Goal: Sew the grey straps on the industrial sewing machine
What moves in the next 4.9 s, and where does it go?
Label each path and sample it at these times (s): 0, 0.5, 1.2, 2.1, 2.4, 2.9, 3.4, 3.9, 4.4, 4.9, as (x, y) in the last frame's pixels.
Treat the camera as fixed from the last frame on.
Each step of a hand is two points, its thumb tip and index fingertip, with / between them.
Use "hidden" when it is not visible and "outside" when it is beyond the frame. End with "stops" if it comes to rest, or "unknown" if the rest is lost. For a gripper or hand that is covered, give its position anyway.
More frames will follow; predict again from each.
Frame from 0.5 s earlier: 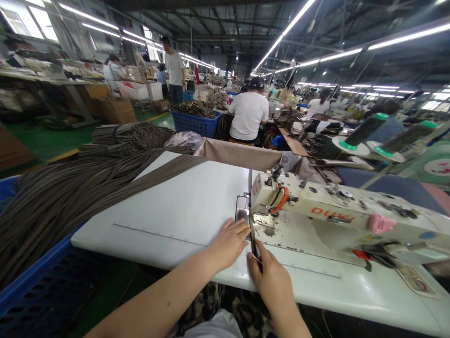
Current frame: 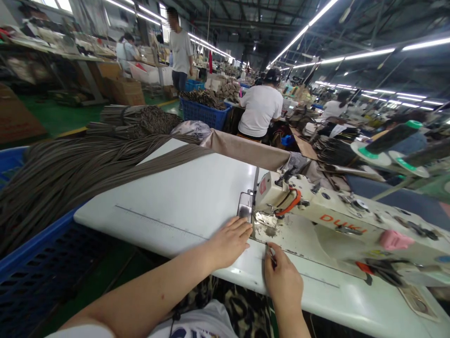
grey strap: (254, 208) (256, 185) (259, 179) (246, 180) (239, 185) (234, 190) (230, 194) (232, 212) (218, 228) (241, 273)
left hand: (251, 245)/(254, 229) (249, 234)/(255, 223) (249, 227)/(254, 222) (253, 207)/(258, 203) (249, 212)/(249, 210) (245, 214)/(247, 215) (243, 219)/(246, 220) (255, 236)/(252, 228) (249, 252)/(254, 236) (256, 268)/(258, 246)

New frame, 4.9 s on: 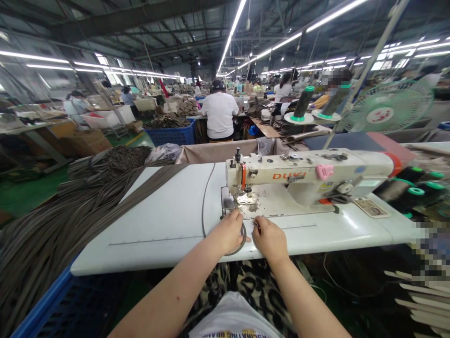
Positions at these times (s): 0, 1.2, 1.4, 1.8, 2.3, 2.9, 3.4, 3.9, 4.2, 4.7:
grey strap: (238, 250) (243, 254) (247, 247) (249, 240) (246, 248) (247, 242) (242, 237) (221, 226) (223, 231) (216, 238)
small thread snips: (257, 226) (258, 227) (257, 227) (259, 227) (259, 228) (260, 228) (260, 228) (244, 250) (240, 263) (236, 279)
left hand: (248, 240)/(244, 223) (249, 242)/(247, 226) (249, 241)/(248, 224) (243, 230)/(246, 220) (241, 226)/(245, 220) (244, 225)/(245, 220) (232, 219)/(236, 214) (220, 224)/(227, 211) (221, 223)/(224, 221) (210, 215)/(212, 213)
right hand: (259, 227)/(255, 223) (261, 227)/(256, 224) (260, 226)/(255, 222) (259, 225)/(255, 220) (258, 226)/(255, 220) (257, 225)/(255, 220) (257, 225)/(255, 220) (228, 250)/(228, 245) (223, 262)/(224, 252) (223, 287)/(226, 292)

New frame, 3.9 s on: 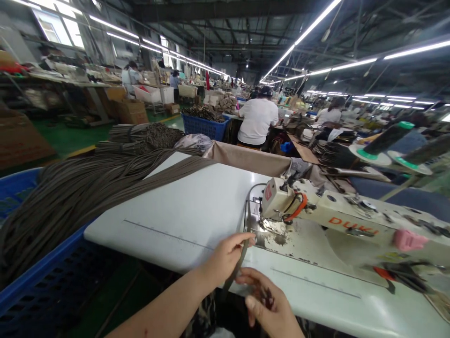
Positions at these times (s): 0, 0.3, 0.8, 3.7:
grey strap: (243, 252) (245, 260) (234, 263) hidden
small thread snips: (267, 298) (255, 309) (243, 323) hidden
left hand: (243, 249)/(254, 237) (252, 255)/(253, 250) (241, 238)/(238, 232) (155, 274)/(161, 275)
right hand: (249, 289)/(244, 276) (238, 300)/(236, 282) (225, 327)/(226, 333) unknown

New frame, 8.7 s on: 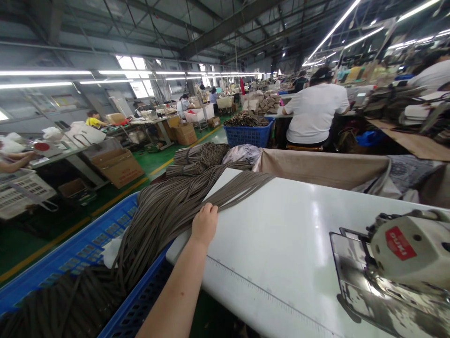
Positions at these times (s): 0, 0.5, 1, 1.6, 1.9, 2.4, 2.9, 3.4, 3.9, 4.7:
left hand: (215, 212)/(217, 210) (221, 215)/(219, 215) (235, 214)/(230, 210) (234, 213)/(234, 211) (235, 214)/(235, 212) (235, 212)/(235, 207) (236, 211)/(236, 211) (237, 211)/(237, 212) (237, 212)/(237, 211) (237, 212)/(234, 207)

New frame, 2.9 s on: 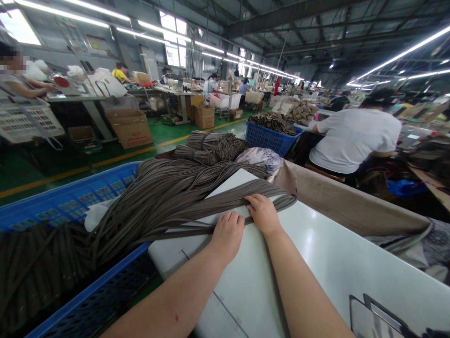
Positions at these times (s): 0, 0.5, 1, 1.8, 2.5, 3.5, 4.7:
left hand: (241, 224)/(241, 224) (241, 225)/(242, 225) (242, 225)/(242, 224) (241, 226)/(240, 219) (243, 225)/(240, 223) (231, 219)/(238, 219) (242, 224)/(241, 222)
right hand: (248, 205)/(244, 198) (249, 203)/(245, 202) (252, 206)/(246, 206) (255, 214)/(248, 214) (248, 204)/(244, 200) (250, 207)/(246, 206) (253, 207)/(247, 205)

